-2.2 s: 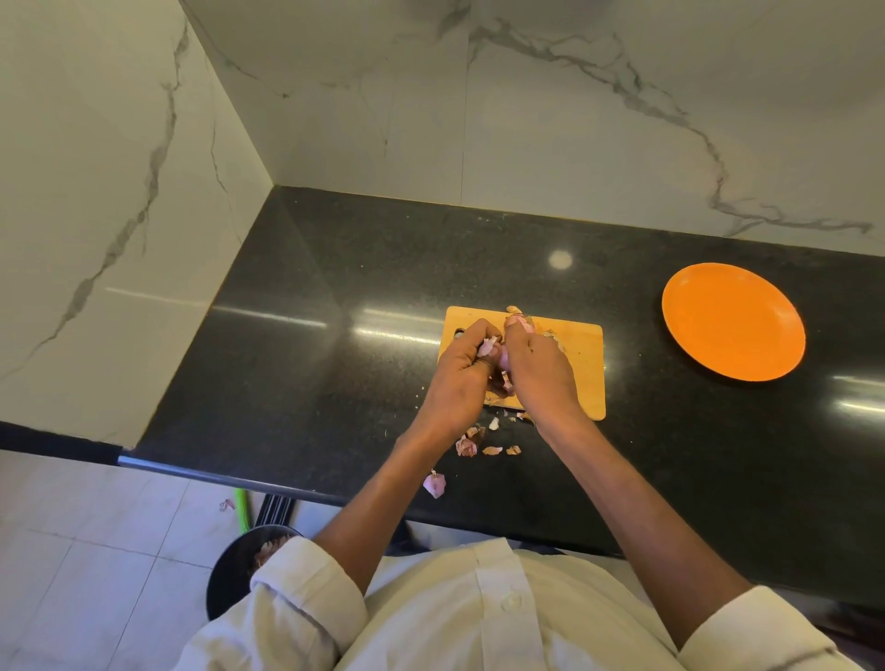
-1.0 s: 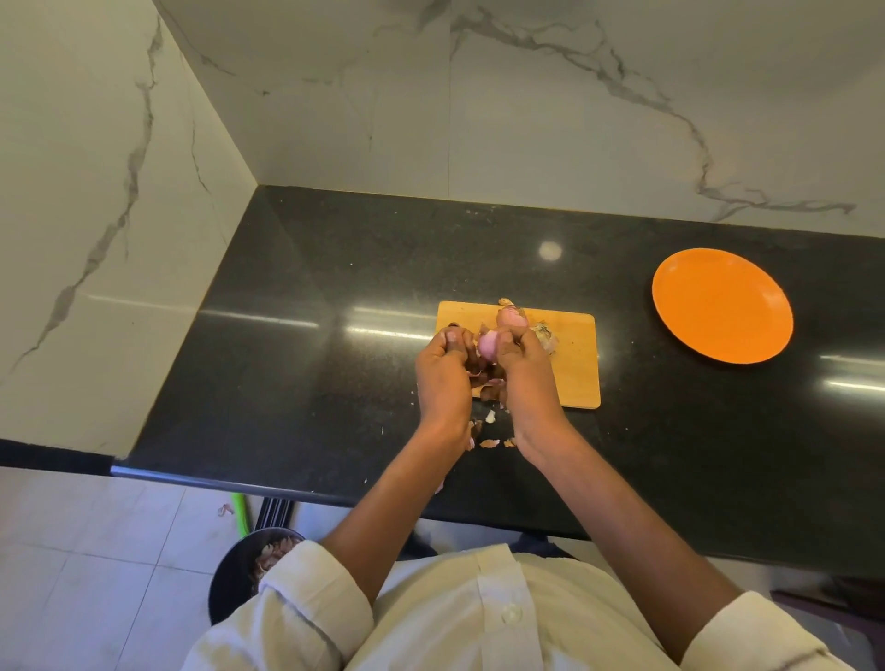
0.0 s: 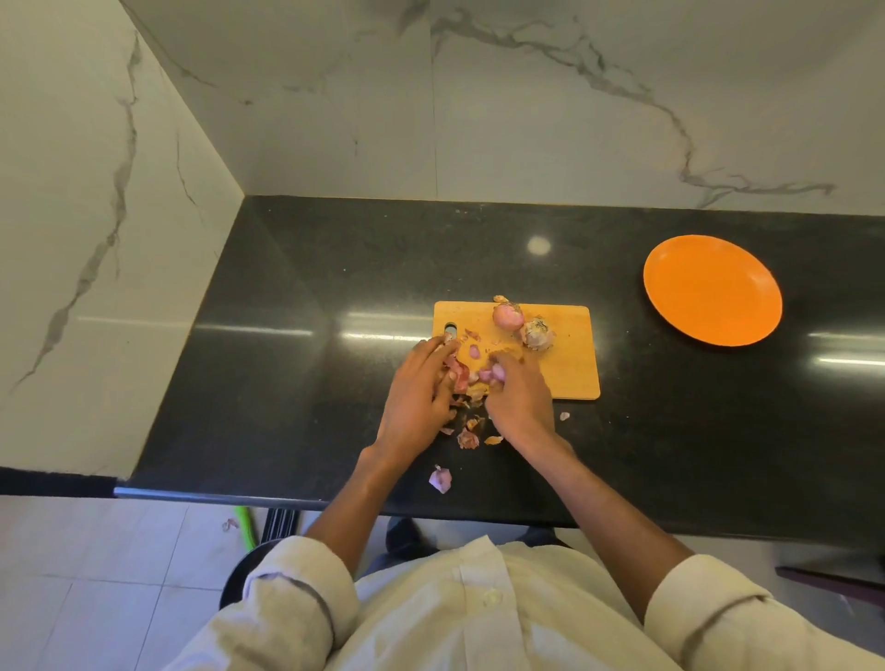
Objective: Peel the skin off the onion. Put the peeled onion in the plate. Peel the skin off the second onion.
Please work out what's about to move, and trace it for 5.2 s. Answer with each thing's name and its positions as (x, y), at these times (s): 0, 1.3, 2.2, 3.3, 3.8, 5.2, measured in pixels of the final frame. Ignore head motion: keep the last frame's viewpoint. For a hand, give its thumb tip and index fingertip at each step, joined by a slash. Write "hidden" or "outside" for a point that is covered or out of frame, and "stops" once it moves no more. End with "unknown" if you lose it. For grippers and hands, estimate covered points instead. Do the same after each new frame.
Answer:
small purple onion: (498, 372) (562, 336) (711, 295) (696, 318) stops
larger pink onion: (507, 317) (507, 317) (507, 317) (507, 316) (510, 295) (505, 338)
left hand: (446, 374)/(450, 344) (534, 302)/(555, 318) (620, 313)/(646, 290) (481, 317)/(483, 302) (505, 295)/(501, 279) (437, 350)/(450, 339)
right hand: (489, 382)/(490, 351) (571, 331)/(564, 325) (711, 290)/(716, 286) (502, 325)/(512, 292) (519, 314)/(521, 270) (514, 342)/(501, 330)

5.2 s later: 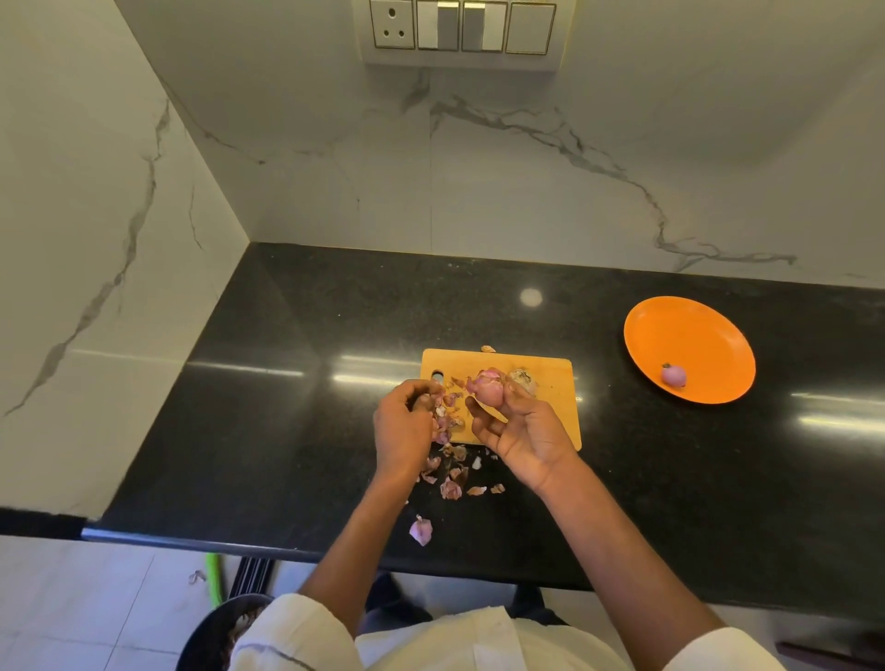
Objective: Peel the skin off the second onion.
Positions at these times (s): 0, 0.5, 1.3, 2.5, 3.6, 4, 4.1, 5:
larger pink onion: (489, 387) (458, 380) (455, 362) (473, 383) (487, 381) (497, 377) (494, 373) (487, 372)
left hand: (423, 397)/(436, 387) (443, 366)/(454, 374) (453, 365)/(454, 348) (429, 387)/(432, 383) (468, 373)/(475, 376) (462, 373)/(483, 378) (462, 373)/(482, 380) (473, 372)/(472, 363)
right hand: (497, 392)/(485, 379) (462, 389)/(469, 363) (464, 374)/(472, 349) (486, 376)/(468, 361) (504, 356)/(475, 374) (514, 342)/(482, 376) (508, 342)/(481, 371) (503, 338)/(467, 362)

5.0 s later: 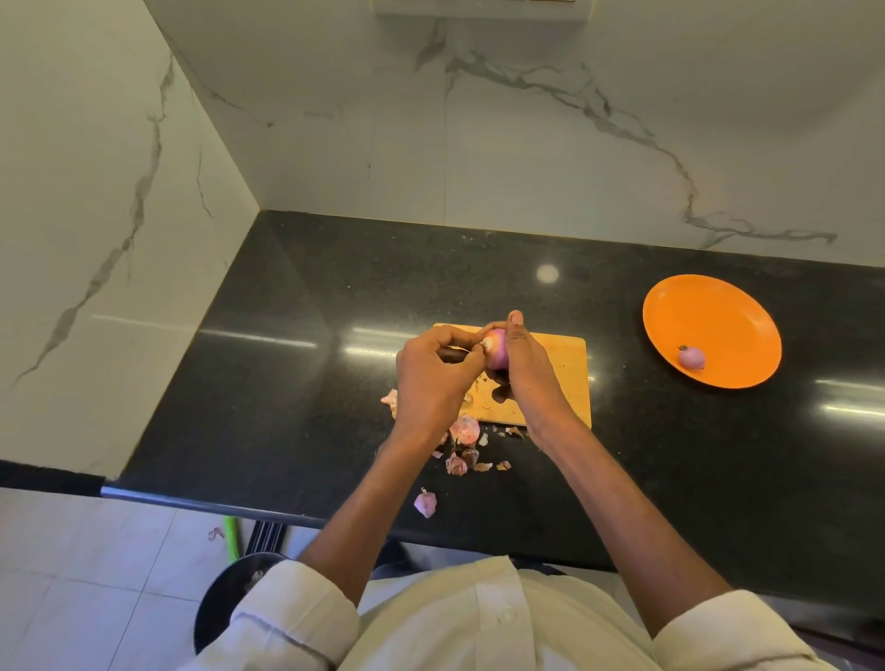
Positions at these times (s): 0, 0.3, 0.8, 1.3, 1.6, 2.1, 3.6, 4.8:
larger pink onion: (496, 349) (497, 353) (490, 346) (489, 339) (489, 341) (492, 335) (481, 337) (486, 347)
left hand: (482, 349)/(481, 340) (493, 357)/(483, 354) (492, 348)/(485, 346) (482, 341)/(482, 346) (477, 340)/(478, 345) (478, 339)/(474, 327) (437, 355)/(447, 343) (490, 350)/(478, 352)
right hand: (514, 314)/(477, 339) (511, 316)/(476, 348) (504, 309)/(471, 344) (505, 308)/(467, 330) (506, 314)/(469, 330) (509, 314)/(477, 318) (498, 320)/(474, 323) (493, 329)/(488, 333)

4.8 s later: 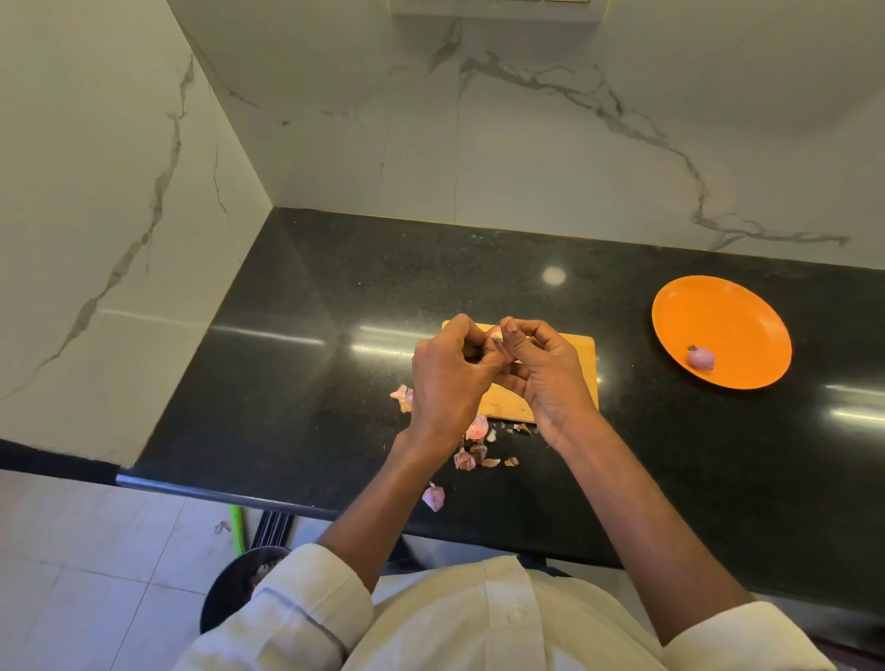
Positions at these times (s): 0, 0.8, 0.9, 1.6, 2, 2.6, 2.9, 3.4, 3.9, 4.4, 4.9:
larger pink onion: (498, 343) (502, 339) (500, 340) (494, 342) (500, 337) (495, 342) (504, 342) (506, 347) (508, 332) (503, 324) (501, 325)
left hand: (501, 346)/(489, 347) (490, 342)/(489, 338) (497, 341)/(489, 343) (489, 343)/(474, 349) (486, 344)/(483, 335) (493, 347)/(481, 349) (489, 349)/(483, 339) (500, 350)/(496, 349) (493, 331)/(489, 323) (493, 318)/(490, 322) (488, 321)/(484, 319)
right hand: (505, 325)/(499, 329) (507, 327)/(510, 325) (508, 327)/(509, 325) (499, 333)/(498, 327) (508, 325)/(508, 321) (499, 334)/(499, 326) (514, 321)/(504, 324) (503, 314)/(498, 322) (510, 301)/(498, 317) (503, 297)/(491, 308) (504, 303)/(497, 307)

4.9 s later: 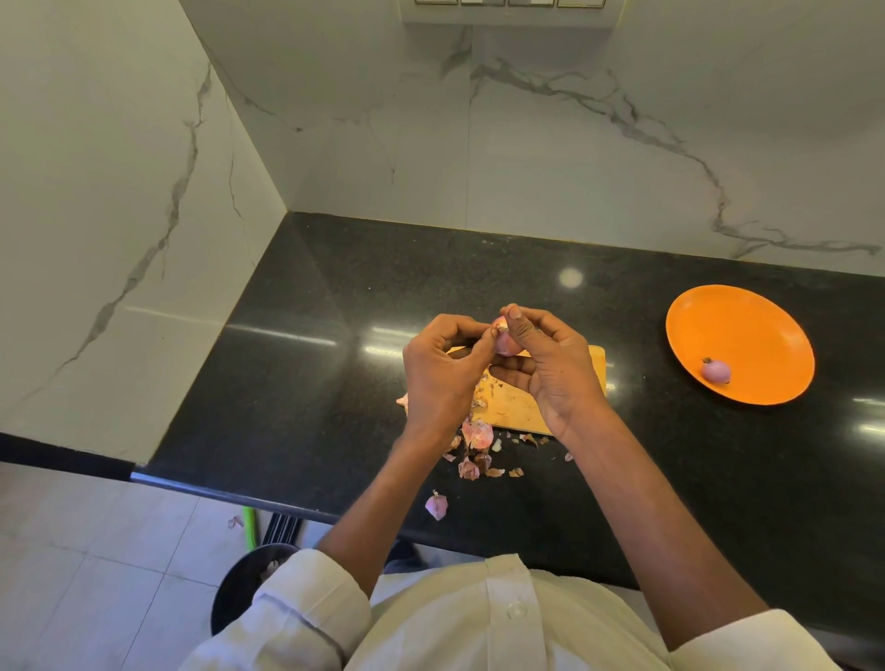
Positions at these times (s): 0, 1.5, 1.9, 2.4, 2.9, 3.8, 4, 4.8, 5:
larger pink onion: (506, 336) (504, 338) (495, 340) (495, 340) (495, 348) (504, 348) (505, 348) (515, 357) (513, 359)
left hand: (493, 332)/(488, 330) (485, 332)/(482, 329) (479, 338)/(471, 327) (469, 336)/(471, 335) (456, 347)/(466, 349) (454, 346)/(466, 350) (485, 344)/(488, 332) (501, 355)/(499, 346) (513, 360)/(500, 348)
right hand: (509, 314)/(503, 318) (514, 322)/(499, 316) (508, 329)/(493, 319) (509, 334)/(494, 317) (508, 341)/(488, 334) (514, 338)/(498, 330) (516, 333)/(500, 322) (522, 330)/(500, 329) (518, 334)/(499, 329)

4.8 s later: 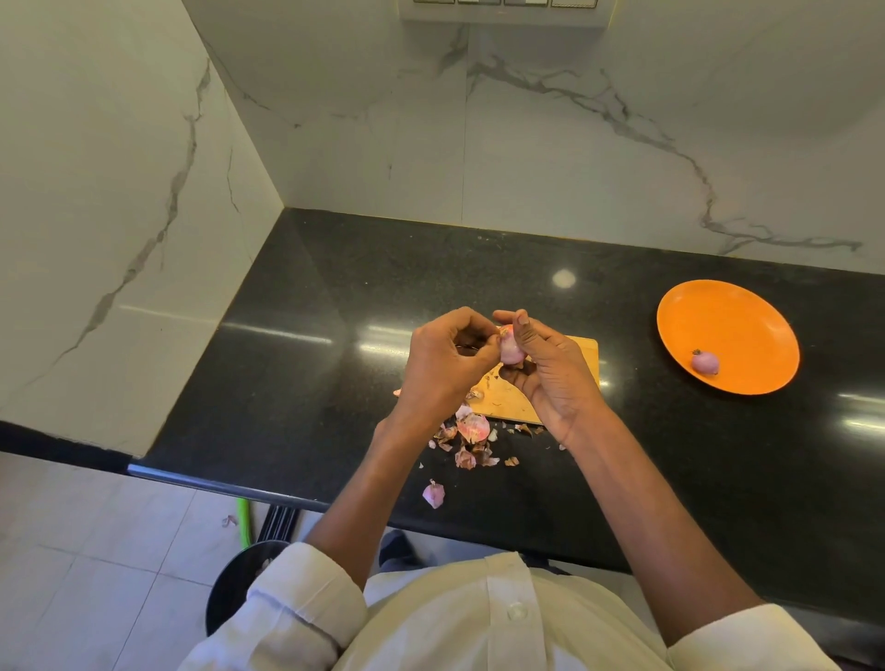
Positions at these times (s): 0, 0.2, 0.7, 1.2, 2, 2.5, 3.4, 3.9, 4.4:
larger pink onion: (510, 344) (509, 347) (502, 337) (502, 338) (506, 331) (498, 333) (504, 321) (494, 328) (488, 330)
left hand: (497, 343)/(495, 335) (509, 348)/(496, 336) (483, 334)/(484, 325) (489, 339)/(486, 337) (496, 332)/(485, 336) (470, 325)/(473, 328) (459, 336)/(467, 328) (471, 327)/(473, 321) (492, 334)/(477, 328)
right hand: (518, 317)/(496, 318) (513, 323)/(495, 318) (514, 315)/(497, 310) (504, 321)/(497, 310) (509, 324)/(503, 307) (508, 328)/(500, 310) (512, 318)/(495, 310) (508, 323)/(495, 306) (496, 326)/(487, 306)

